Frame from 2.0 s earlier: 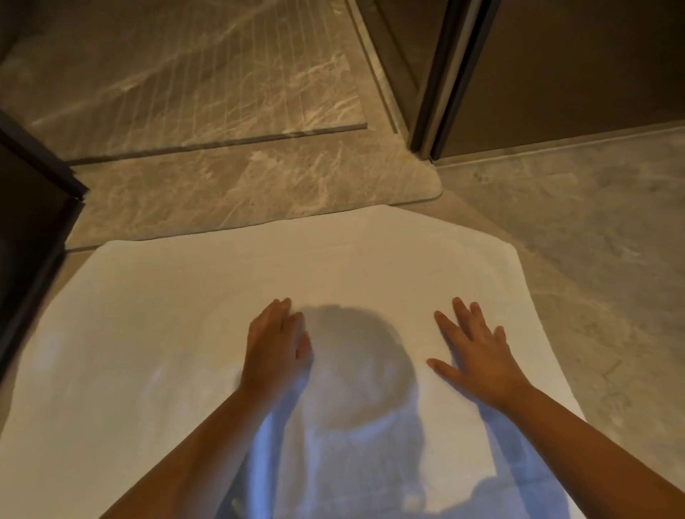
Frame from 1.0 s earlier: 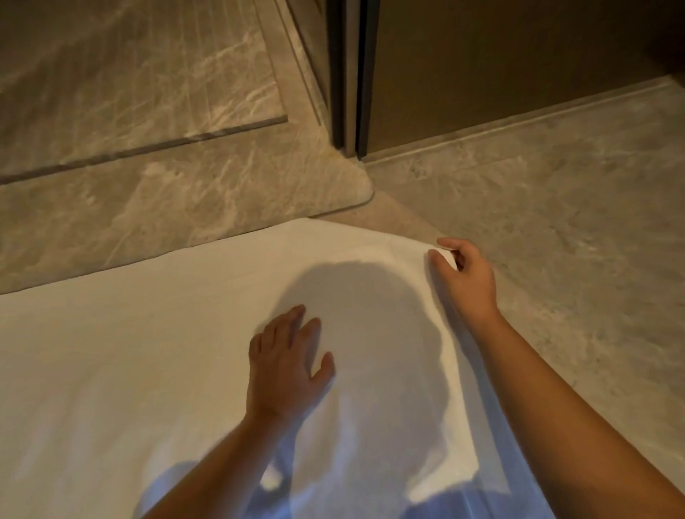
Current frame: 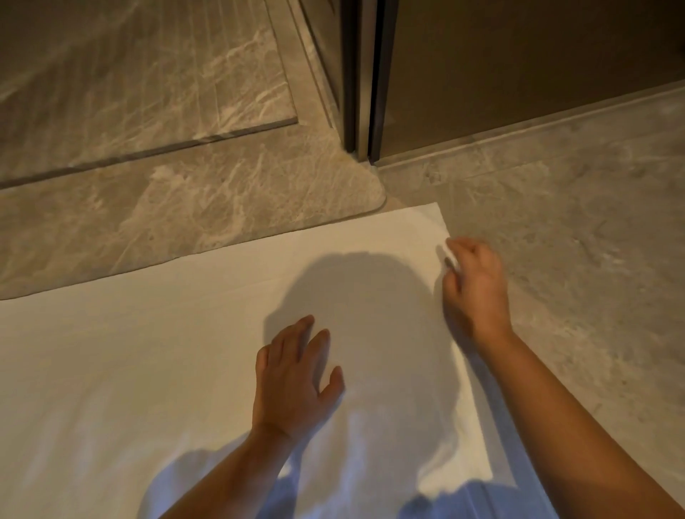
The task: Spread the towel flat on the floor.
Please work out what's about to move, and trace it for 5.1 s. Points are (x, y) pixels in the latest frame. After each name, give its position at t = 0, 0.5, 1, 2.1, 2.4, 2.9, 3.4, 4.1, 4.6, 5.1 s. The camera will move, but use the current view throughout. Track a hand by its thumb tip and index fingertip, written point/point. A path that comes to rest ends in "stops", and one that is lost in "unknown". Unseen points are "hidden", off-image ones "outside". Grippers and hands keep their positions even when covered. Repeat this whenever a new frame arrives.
white towel: (203, 391) (207, 391) (211, 394) (189, 425) (208, 428) (208, 428) (192, 421) (182, 424) (190, 420) (176, 421)
left hand: (336, 370)/(324, 338) (336, 367)/(324, 337) (336, 368)/(323, 338) outside/(335, 491) (154, 448)/(167, 394) outside outside outside outside outside
right hand: (455, 270)/(448, 243) (369, 292)/(376, 252) (375, 324)/(389, 280) outside/(489, 493) (314, 467)/(306, 426) outside (33, 434)/(37, 385) (51, 441)/(47, 390) (54, 441)/(56, 392) (58, 440)/(62, 394)

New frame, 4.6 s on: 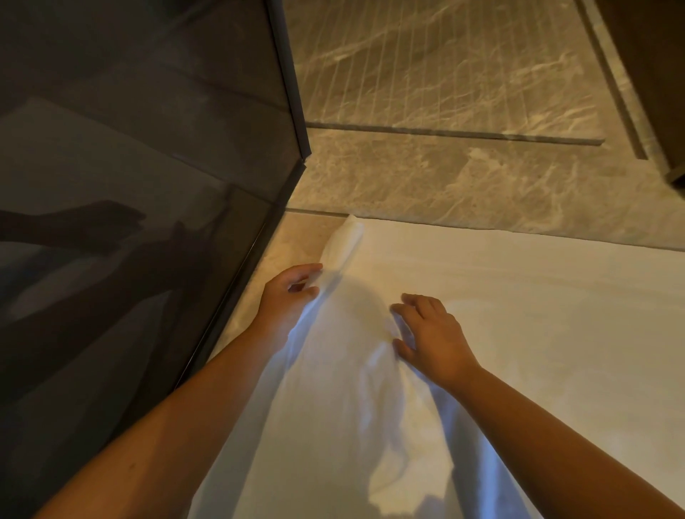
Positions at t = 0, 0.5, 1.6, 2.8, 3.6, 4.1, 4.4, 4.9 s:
left hand: (315, 290)/(322, 264) (269, 270)/(276, 245) (317, 311)/(302, 271) (322, 253)/(303, 243) (364, 395)/(338, 331) (349, 393)/(320, 320) (334, 388)/(307, 317) (328, 395)/(294, 316)
right hand: (391, 338)/(391, 301) (392, 339)/(392, 304) (406, 358)/(404, 324) (404, 327)/(419, 299) (449, 369)/(457, 306) (435, 376)/(447, 303) (419, 371)/(433, 300) (434, 371)/(442, 301)

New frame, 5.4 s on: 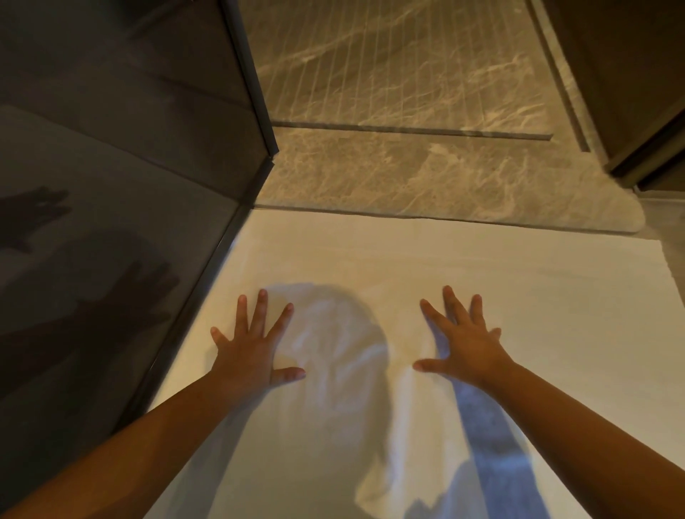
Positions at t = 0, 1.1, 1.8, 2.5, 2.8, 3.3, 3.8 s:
white towel: (412, 358) (435, 361) (457, 366) (452, 365) (448, 360) (445, 359) (430, 347)
left hand: (306, 372)/(285, 303) (353, 337)/(342, 296) (500, 404)/(486, 332) (500, 461)/(485, 357) (499, 459)/(481, 356) (468, 373)/(426, 311) (427, 352)/(390, 290)
right hand: (412, 364)/(424, 297) (505, 387)/(496, 321) (637, 425)/(648, 367) (640, 437)/(646, 372) (637, 429)/(640, 367) (635, 435)/(641, 369) (614, 427)/(620, 362)

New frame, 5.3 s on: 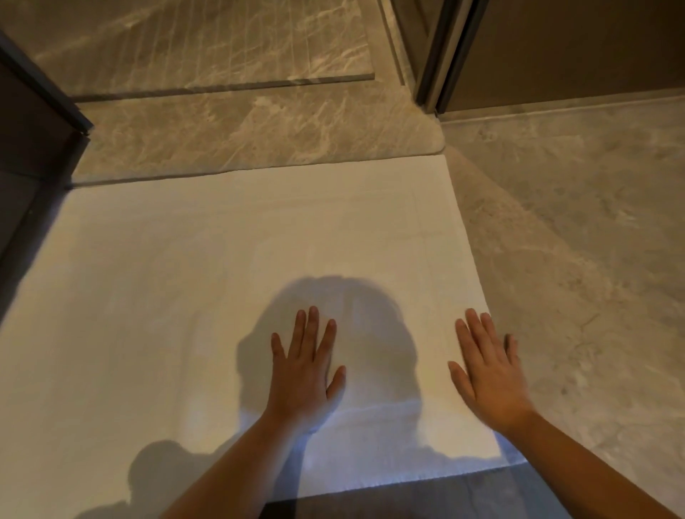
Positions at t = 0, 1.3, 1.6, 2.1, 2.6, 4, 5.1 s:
white towel: (241, 310) (248, 294) (247, 289) (247, 282) (247, 282) (223, 287) (260, 294)
left hand: (341, 364)/(329, 322) (310, 276)/(301, 246) (311, 276)/(302, 249) (299, 265)/(297, 235) (118, 268)/(122, 256) (120, 244)/(103, 214) (173, 310)/(173, 280)
right hand: (452, 348)/(463, 329) (355, 207)/(352, 182) (400, 215)/(401, 195) (381, 229)/(385, 213) (253, 212)/(262, 187) (159, 240)/(166, 209) (243, 289)/(240, 256)

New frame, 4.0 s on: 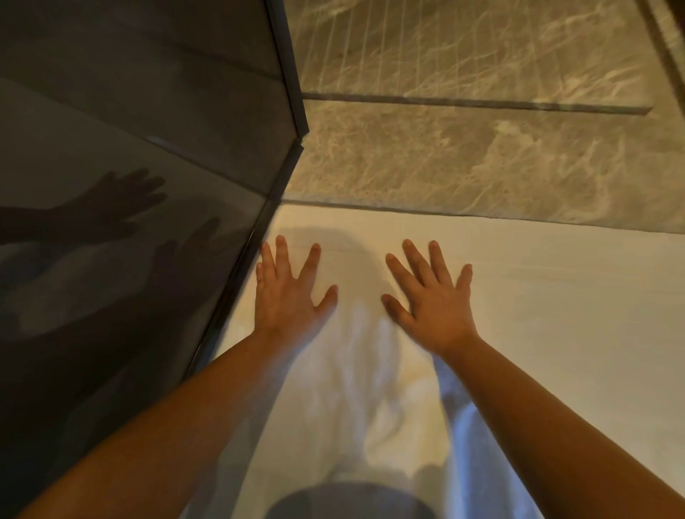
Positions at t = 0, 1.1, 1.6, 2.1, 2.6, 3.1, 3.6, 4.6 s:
white towel: (444, 364) (496, 387) (490, 400) (480, 419) (484, 434) (541, 446) (535, 436) (527, 435)
left hand: (334, 286)/(314, 245) (415, 401)/(400, 350) (393, 457)/(368, 411) outside/(416, 477) outside/(356, 518) outside/(461, 480) outside/(448, 455) (504, 476)/(461, 415)
right hand: (385, 294)/(391, 253) (491, 385)/(487, 338) (467, 500)/(433, 438) (431, 378)/(418, 330) outside outside/(559, 489) outside/(549, 471) outside/(648, 451)

